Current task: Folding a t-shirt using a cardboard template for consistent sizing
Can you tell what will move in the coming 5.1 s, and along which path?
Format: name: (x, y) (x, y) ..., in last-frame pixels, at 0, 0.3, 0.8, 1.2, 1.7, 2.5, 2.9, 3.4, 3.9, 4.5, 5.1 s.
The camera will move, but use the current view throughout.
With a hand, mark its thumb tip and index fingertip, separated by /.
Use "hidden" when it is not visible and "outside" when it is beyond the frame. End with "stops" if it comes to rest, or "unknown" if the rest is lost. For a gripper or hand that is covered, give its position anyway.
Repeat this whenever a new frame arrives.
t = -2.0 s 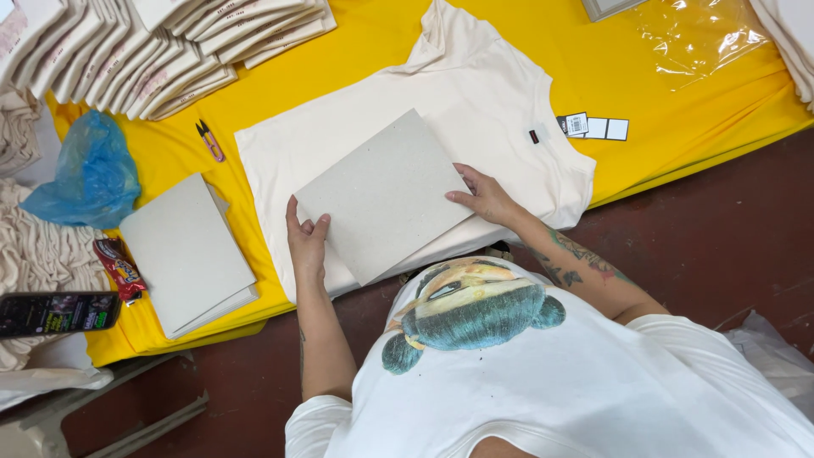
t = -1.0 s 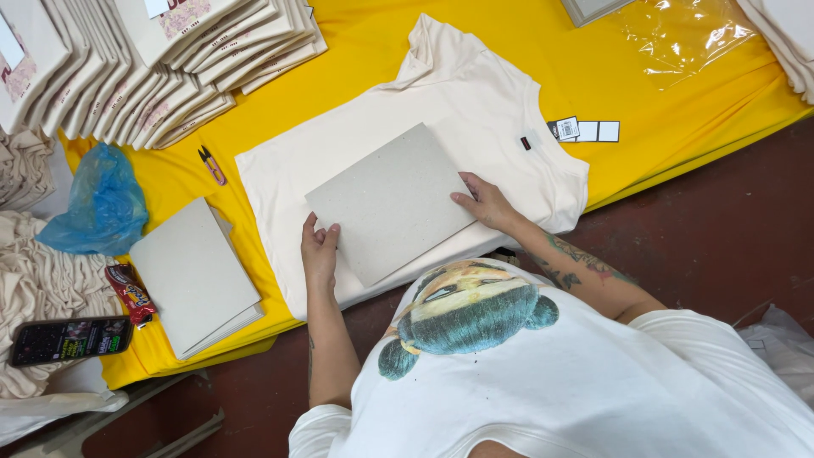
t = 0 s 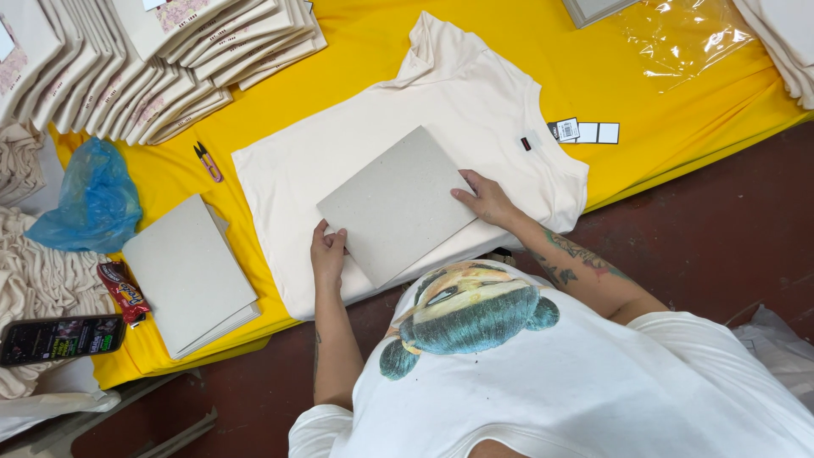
grey cardboard template: (398, 206) (399, 206) (399, 207) (399, 207) (400, 208) (400, 209) (402, 209) (408, 208) (476, 177) (486, 167) (490, 159)
left hand: (341, 232)/(325, 222) (339, 232)/(327, 223) (339, 232)/(328, 224) (338, 233)/(327, 225) (339, 233)/(328, 225) (339, 233)/(329, 225) (340, 233)/(330, 225) (342, 228)/(338, 222) (413, 186)/(405, 183) (421, 173)/(412, 168) (424, 170)/(417, 165)
right hand: (455, 190)/(455, 175) (455, 191)/(456, 175) (456, 191)/(455, 175) (456, 191)/(455, 175) (456, 189)/(454, 176) (457, 189)/(456, 177) (457, 189)/(456, 176) (459, 190)/(464, 168) (575, 183)/(596, 166) (552, 192)/(552, 183) (483, 174)/(493, 147)

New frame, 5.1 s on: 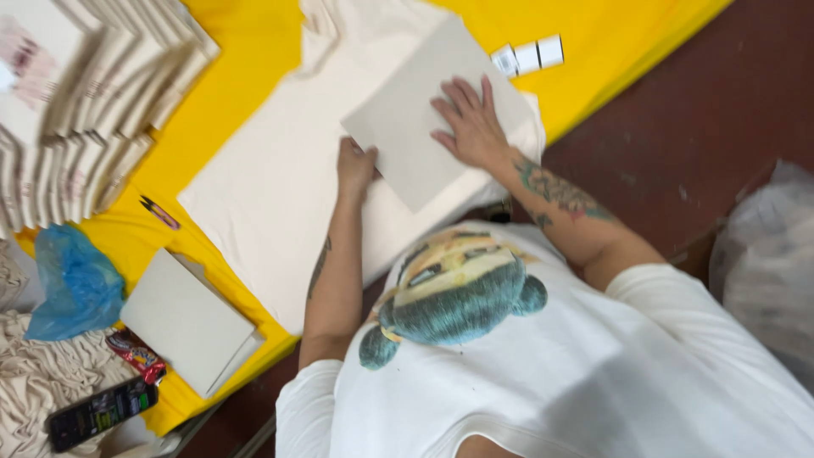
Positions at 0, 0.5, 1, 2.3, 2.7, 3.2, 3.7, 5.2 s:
grey cardboard template: (435, 114) (436, 115) (436, 120) (439, 120) (447, 112) (481, 122) (451, 129) (518, 101)
cream t-shirt with hang tag: (331, 159) (331, 159) (331, 159) (331, 159) (345, 129) (364, 162) (343, 183) (401, 142)
left hand: (371, 149)/(363, 145) (373, 150)/(369, 151) (375, 149)/(368, 149) (375, 153)/(362, 157) (347, 30)/(301, 24) (432, 161)/(435, 145) (333, 150)/(330, 140) (375, 79)/(380, 81)
right hand: (431, 135)/(432, 102) (422, 119)/(425, 89) (422, 124)/(420, 91) (421, 117)/(422, 81) (422, 114)/(424, 74) (453, 89)/(453, 61) (421, 123)/(440, 116) (445, 93)/(453, 91)

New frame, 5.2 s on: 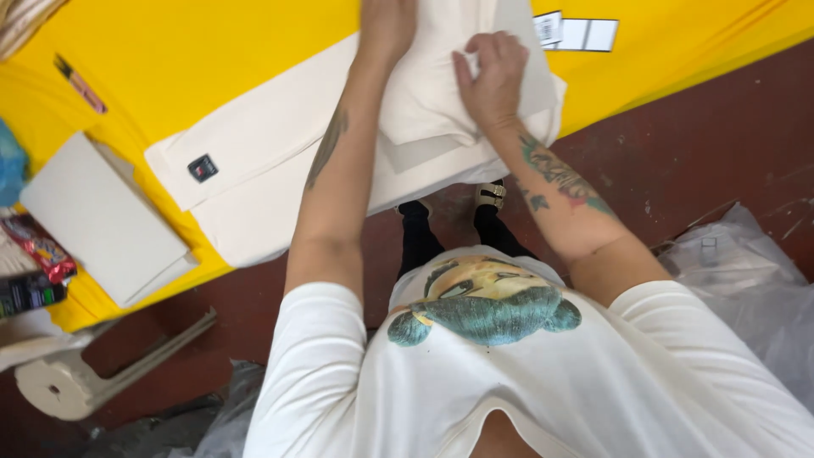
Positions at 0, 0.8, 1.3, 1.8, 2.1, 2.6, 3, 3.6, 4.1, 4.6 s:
grey cardboard template: (534, 87) (505, 9) stops
cream t-shirt with hang tag: (388, 134) (383, 146) (343, 150) (326, 137) (329, 147) (341, 145) (345, 143) (351, 135) stops
right hand: (457, 52)/(468, 53) (477, 69)/(474, 53) (453, 64)/(447, 53) (440, 48)/(434, 40) (443, 59)/(435, 42) (438, 58)/(444, 24) (428, 78)/(452, 19) (421, 74)/(429, 57) (432, 97)/(439, 66) (433, 98)/(440, 65)

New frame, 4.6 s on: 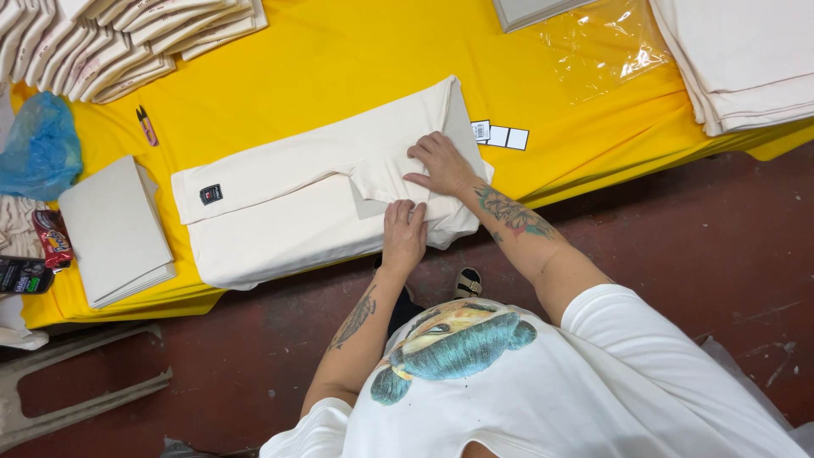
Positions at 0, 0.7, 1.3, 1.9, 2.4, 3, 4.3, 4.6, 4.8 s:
cream t-shirt with hang tag: (336, 188) (332, 189) (333, 188) (333, 189) (334, 188) (336, 195) (346, 212) (342, 209) (335, 192)
left hand: (425, 221)/(425, 203) (407, 246)/(382, 238) (381, 239)/(367, 233) (395, 242)/(391, 237) (406, 233)/(387, 226) (405, 256)/(409, 248) (375, 244)/(364, 245) (401, 246)/(397, 234) (408, 268)/(413, 269)

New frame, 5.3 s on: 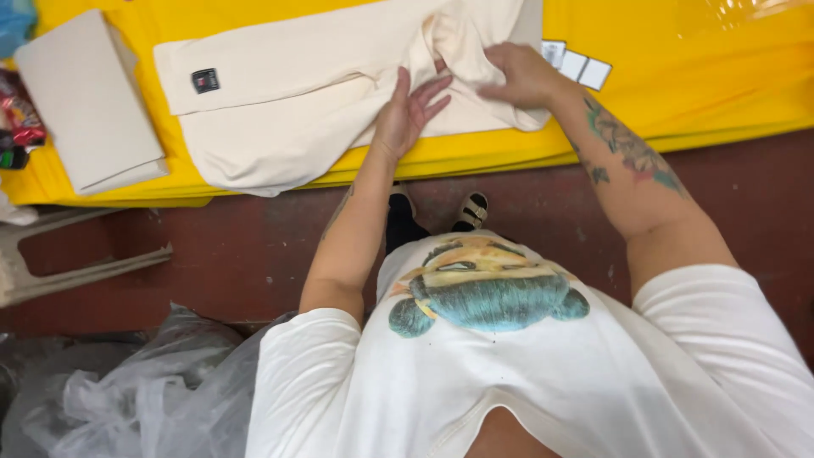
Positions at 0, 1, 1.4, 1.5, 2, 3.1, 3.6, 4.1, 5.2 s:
cream t-shirt with hang tag: (356, 92) (359, 94) (353, 89) (356, 94) (342, 80) (341, 90) (352, 86) (357, 81) (360, 82)
left hand: (403, 66)/(436, 63) (498, 99)/(501, 56) (332, 156)/(329, 123) (285, 174)/(284, 148) (200, 114)/(187, 113) (411, 74)/(432, 63) (454, 17)/outside (474, 32)/(475, 19) unknown
right hand: (474, 93)/(472, 68) (503, 76)/(514, 48) (465, 41)/(475, 19) (467, 34)/(482, 33) (485, 22)/(495, 21) (471, 42)/(497, 32) (475, 20)/(498, 25) (493, 6)/(484, 12) (381, 64)/(390, 55)

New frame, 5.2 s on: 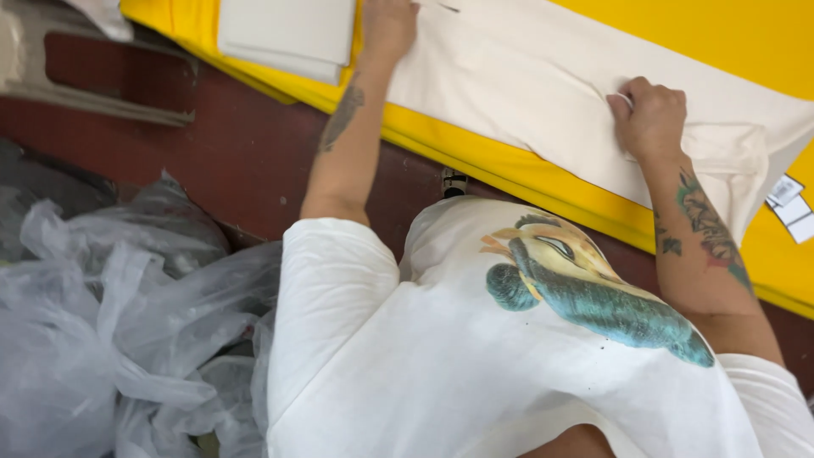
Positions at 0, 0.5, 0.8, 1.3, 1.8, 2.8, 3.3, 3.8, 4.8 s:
cream t-shirt with hang tag: (572, 102) (585, 102) (707, 131) (706, 153) (741, 166) (728, 173) (739, 164) (724, 170) outside
right hand: (610, 99)/(624, 97) (570, 180)/(627, 135) (567, 196)/(602, 147) (589, 202)/(589, 189) (720, 243)/(757, 233) outside unknown

